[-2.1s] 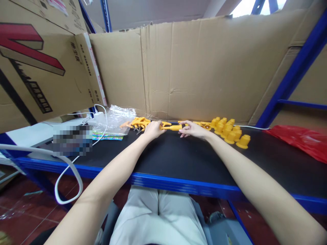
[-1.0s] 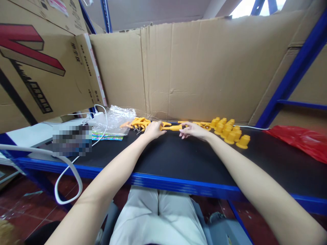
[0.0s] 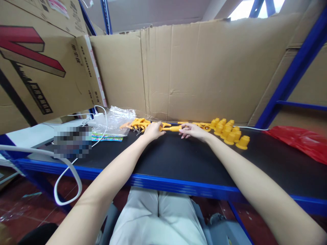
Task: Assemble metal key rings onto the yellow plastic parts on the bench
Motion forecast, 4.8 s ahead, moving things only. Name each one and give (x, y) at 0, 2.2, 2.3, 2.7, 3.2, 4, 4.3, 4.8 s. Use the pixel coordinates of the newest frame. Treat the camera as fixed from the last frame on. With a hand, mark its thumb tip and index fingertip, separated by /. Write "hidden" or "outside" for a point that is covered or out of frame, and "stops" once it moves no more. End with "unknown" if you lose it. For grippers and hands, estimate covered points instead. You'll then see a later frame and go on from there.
yellow T-handle corkscrew: (163, 129) (184, 121) stops
yellow bell-shaped plastic sleeve: (176, 129) (185, 128) (185, 128) hidden hidden hidden hidden hidden
yellow T-handle corkscrew: hidden (164, 125) (164, 125) (164, 125) (166, 125) (171, 126) (169, 121) (165, 122)
yellow bell-shaped plastic sleeve: (230, 138) hidden (213, 138) (183, 134) (183, 131) (184, 135) (188, 128) (182, 124)
left hand: (165, 132)/(162, 128) (155, 132)/(159, 129) (154, 132)/(158, 129) (157, 128)/(158, 125) (164, 126)/(168, 125) (169, 127)/(173, 125) (166, 122)/(170, 120) (161, 125)/(164, 121)

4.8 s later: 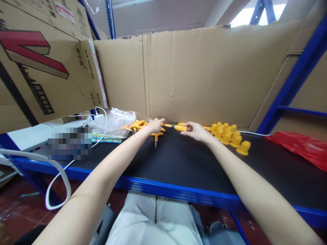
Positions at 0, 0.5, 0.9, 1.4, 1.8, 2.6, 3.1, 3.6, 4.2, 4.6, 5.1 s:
yellow T-handle corkscrew: (165, 125) (162, 130) stops
left hand: (161, 128)/(164, 124) (162, 134)/(162, 132) (162, 134)/(163, 131) (162, 134)/(163, 130) (163, 133)/(164, 130) (165, 134)/(163, 130) (167, 135)/(163, 131) stops
right hand: (182, 133)/(183, 128) (178, 132)/(177, 130) (178, 132)/(179, 130) (180, 130)/(180, 135) (182, 124)/(183, 137) (181, 135)/(180, 129) (181, 132)/(181, 131) (181, 135)/(180, 130) (181, 125)/(183, 137) (180, 124)/(184, 135) (181, 125)/(185, 135)

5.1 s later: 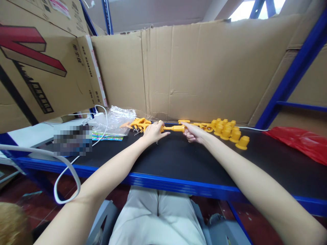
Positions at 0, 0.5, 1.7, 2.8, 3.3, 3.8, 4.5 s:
yellow T-handle corkscrew: (163, 128) (163, 128) (178, 120) (176, 124) stops
yellow bell-shaped plastic sleeve: (178, 129) (178, 128) (184, 126) (180, 129) stops
yellow bell-shaped plastic sleeve: (243, 142) (243, 142) (243, 142) (243, 142) (218, 144) (196, 139) (186, 131)
left hand: (169, 133)/(163, 127) (169, 132)/(164, 127) (162, 129)/(162, 124) (157, 135)/(164, 134) (161, 135)/(161, 133) stops
right hand: (182, 122)/(186, 131) (184, 120)/(183, 134) (182, 122)/(183, 120) unknown

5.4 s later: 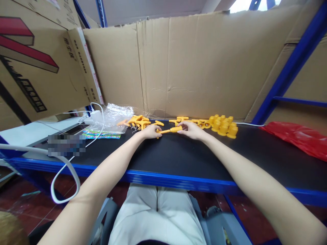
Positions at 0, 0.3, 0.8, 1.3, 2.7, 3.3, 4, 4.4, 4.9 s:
left hand: (161, 136)/(162, 133) (161, 132)/(162, 130) (162, 131)/(161, 129) (160, 130)/(162, 126) (162, 129)/(163, 125) (162, 129)/(162, 125) (167, 130)/(163, 125) stops
right hand: (178, 132)/(177, 127) (178, 131)/(177, 126) (179, 127)/(178, 124) (179, 128)/(180, 127) (181, 125)/(181, 127) (179, 125)/(179, 128) (179, 126)/(180, 127) (180, 124)/(181, 128) (180, 122)/(183, 129)

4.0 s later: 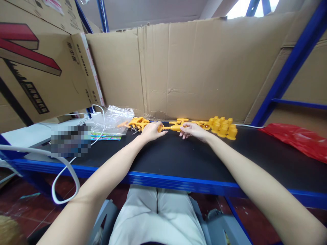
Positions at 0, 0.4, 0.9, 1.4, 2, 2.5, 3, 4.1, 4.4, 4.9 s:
yellow T-handle corkscrew: (161, 128) (161, 128) (162, 128) (172, 117) (171, 120) stops
yellow bell-shaped plastic sleeve: (176, 128) (176, 128) (177, 128) (185, 115) (173, 126) (170, 126) stops
yellow T-handle corkscrew: hidden hidden hidden hidden hidden hidden (152, 127) (160, 132) stops
yellow bell-shaped plastic sleeve: hidden hidden hidden hidden hidden (222, 132) hidden (181, 135) (181, 135) (177, 134)
left hand: (167, 132)/(163, 126) (167, 132)/(163, 126) (168, 133)/(163, 127) (164, 127)/(162, 116) (159, 129)/(159, 126) (159, 131)/(159, 129) (153, 132)/(158, 129) (160, 133)/(161, 131) (160, 133)/(161, 132) (163, 135)/(164, 133)
right hand: (179, 128)/(180, 129) (180, 126)/(181, 130) (180, 123)/(183, 131) (186, 114)/(189, 116) (173, 128)/(173, 122) (177, 125)/(178, 122) unknown

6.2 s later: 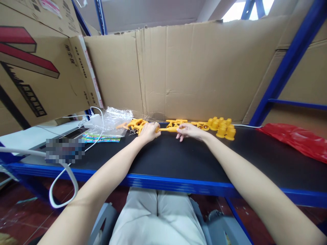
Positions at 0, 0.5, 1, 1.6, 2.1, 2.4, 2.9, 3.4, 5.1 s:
yellow T-handle corkscrew: (158, 129) (159, 129) (159, 129) (159, 129) (159, 130) (159, 130) (160, 129) (170, 115) (162, 123)
yellow bell-shaped plastic sleeve: (173, 129) (173, 129) (173, 128) (173, 129) (173, 129) (173, 130) (173, 129) (178, 118) (165, 127)
left hand: (158, 132)/(159, 128) (158, 132)/(159, 128) (164, 132)/(160, 129) (164, 132)/(161, 129) (164, 132)/(161, 130) (164, 133)/(161, 129) (165, 133)/(162, 127) (154, 128)/(154, 123) (144, 130)/(145, 125)
right hand: (176, 129)/(176, 131) (176, 132)/(176, 127) (177, 130)/(177, 127) (176, 129)/(177, 130) (176, 131)/(177, 129) (176, 129)/(178, 133) (177, 127)/(177, 130) (173, 119)/(177, 114) (211, 129)/(211, 125)

